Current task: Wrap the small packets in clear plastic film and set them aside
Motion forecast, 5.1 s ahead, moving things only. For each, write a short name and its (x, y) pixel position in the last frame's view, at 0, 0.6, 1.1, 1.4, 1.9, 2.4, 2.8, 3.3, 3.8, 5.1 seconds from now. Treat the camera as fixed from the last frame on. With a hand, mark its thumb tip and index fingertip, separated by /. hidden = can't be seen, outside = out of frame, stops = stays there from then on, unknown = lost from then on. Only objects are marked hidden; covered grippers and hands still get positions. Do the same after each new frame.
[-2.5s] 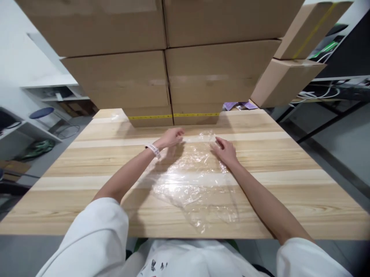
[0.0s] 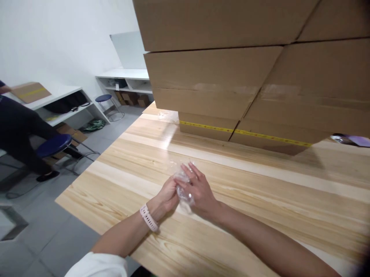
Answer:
clear plastic film sheet: (184, 187) (176, 162) (173, 158) (174, 160) (161, 159) (166, 149) (175, 129) (174, 115) (170, 116) (170, 116)
clear plastic film wrapper: (164, 115) (164, 115) (164, 115) (164, 115) (164, 115) (164, 115) (164, 115) (164, 115) hidden (162, 139)
left hand: (187, 176)/(187, 176) (175, 163)/(169, 158) (173, 165)/(169, 152) (171, 165)/(171, 154) (161, 161)/(159, 156) (170, 153)/(171, 147) (175, 131)/(178, 128) (176, 117)/(178, 114) unknown
right hand: (182, 190)/(172, 180) (174, 167)/(176, 159) (174, 161)/(175, 157) (171, 164)/(172, 158) (161, 175)/(159, 159) (168, 153)/(166, 148) (171, 145)/(171, 139) (170, 145)/(168, 142) (171, 143)/(170, 139) (288, 198)/(278, 193)

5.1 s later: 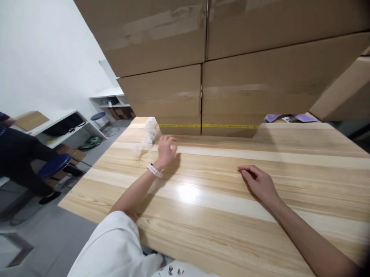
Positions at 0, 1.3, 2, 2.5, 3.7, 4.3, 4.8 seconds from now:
clear plastic film wrapper: (146, 142) (206, 169) (206, 185) (205, 186) (201, 176) stops
bunch of small packets: (150, 138) (204, 166) (205, 168) stops
purple packet: (305, 118) (305, 118) (305, 118) (305, 118) (305, 118) (308, 115) (263, 120)
left hand: (176, 144)/(177, 141) (193, 165)/(199, 169) (218, 185)/(219, 170) (215, 184)/(219, 172) unknown
right hand: (243, 170)/(238, 169) (212, 203)/(209, 198) (195, 252)/(208, 254) (206, 229)/(214, 235) unknown

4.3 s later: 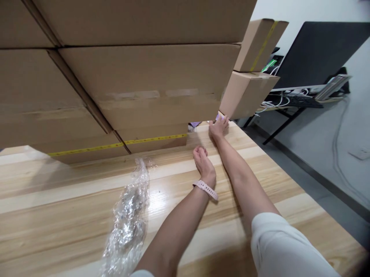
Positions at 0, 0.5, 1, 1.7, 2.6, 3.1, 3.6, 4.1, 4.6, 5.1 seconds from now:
clear plastic film wrapper: (127, 222) (127, 222) (127, 222) (127, 222) (127, 222) (127, 222) (120, 251) (125, 261) (98, 256) outside
bunch of small packets: (129, 214) (129, 214) (129, 214) (129, 214) (129, 214) (129, 214) (110, 237) (105, 242) (77, 247) outside
purple packet: (221, 119) (194, 126) (213, 120) stops
left hand: (199, 149)/(201, 147) (200, 149)/(200, 147) (198, 149)/(201, 148) (198, 149)/(199, 148) (215, 152)/(212, 152) (103, 216)/(103, 215) (97, 255)/(100, 224) (81, 240)/(96, 219) (61, 225)/(45, 215) (64, 225)/(57, 209)
right hand: (211, 121)/(217, 116) (196, 123)/(198, 125) (202, 131)/(199, 131) (200, 122)/(204, 120) (223, 163)/(219, 158) (167, 211)/(163, 193) (106, 242)/(119, 202) (109, 261)/(117, 217) (117, 275)/(128, 238) outside

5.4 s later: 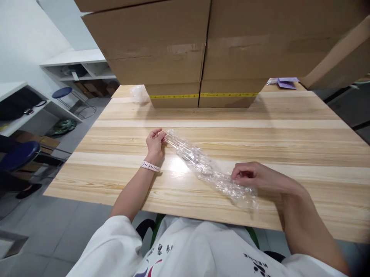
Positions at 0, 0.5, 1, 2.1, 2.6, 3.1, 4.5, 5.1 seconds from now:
clear plastic film wrapper: (207, 169) (214, 156) (212, 158) (220, 170) (213, 173) (226, 177) (222, 177) (229, 174)
bunch of small packets: (198, 162) (204, 156) (207, 157) (203, 150) (199, 150) (206, 153) (208, 154) (212, 156)
left hand: (166, 133)/(160, 130) (173, 136)/(170, 127) (195, 150)/(199, 144) (214, 186)/(211, 184) (211, 179)/(207, 181) stops
right hand: (236, 181)/(236, 183) (262, 150)/(260, 144) (232, 158)/(233, 163) (223, 124)/(220, 126) (206, 157)/(197, 147) (253, 126)/(255, 123) (225, 154)/(221, 143) (256, 200)/(250, 191)

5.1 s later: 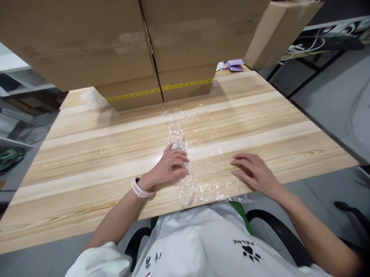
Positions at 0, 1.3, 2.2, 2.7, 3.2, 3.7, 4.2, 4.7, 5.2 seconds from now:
clear plastic film wrapper: (202, 160) (194, 161) (182, 162) (178, 162) (184, 155) (189, 155) (188, 158) (187, 163) (187, 163)
bunch of small packets: (180, 148) (179, 160) (179, 160) (179, 160) (179, 160) (179, 160) (179, 160) (179, 160) (168, 154)
left hand: (188, 172)/(183, 173) (177, 173)/(179, 165) (149, 154)/(147, 159) (138, 156)/(133, 160) (141, 163)/(137, 160) (148, 144)/(147, 148) (140, 150)/(140, 152) (158, 149)/(158, 134) (159, 143)/(155, 136)
right hand: (228, 175)/(223, 169) (207, 183)/(199, 169) (209, 183)/(200, 170) (209, 183)/(199, 172) (215, 157)/(206, 149) (190, 193)/(186, 197) (218, 199)/(201, 202) (187, 187)/(176, 162) (171, 167)/(163, 157)

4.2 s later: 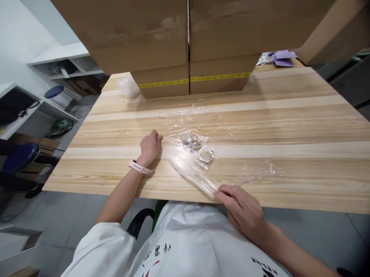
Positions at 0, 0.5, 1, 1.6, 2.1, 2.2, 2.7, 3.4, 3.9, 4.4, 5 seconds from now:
bunch of small packets: (197, 148) (197, 148) (186, 144) (192, 151) (248, 142) (262, 137) (260, 139) (271, 136) (272, 135) (275, 134) (278, 134)
left hand: (160, 136)/(159, 137) (177, 137)/(180, 123) (179, 132)/(176, 125) (176, 130)/(175, 124) unknown
right hand: (230, 200)/(211, 197) (199, 179)/(193, 153) (186, 157)/(180, 147) (190, 156)/(183, 152) (243, 146)/(240, 140) (253, 141)/(253, 134) (246, 144)/(255, 132) (260, 138)/(267, 130) (258, 138)/(268, 130) (256, 139)/(274, 126) (257, 149)/(276, 129)

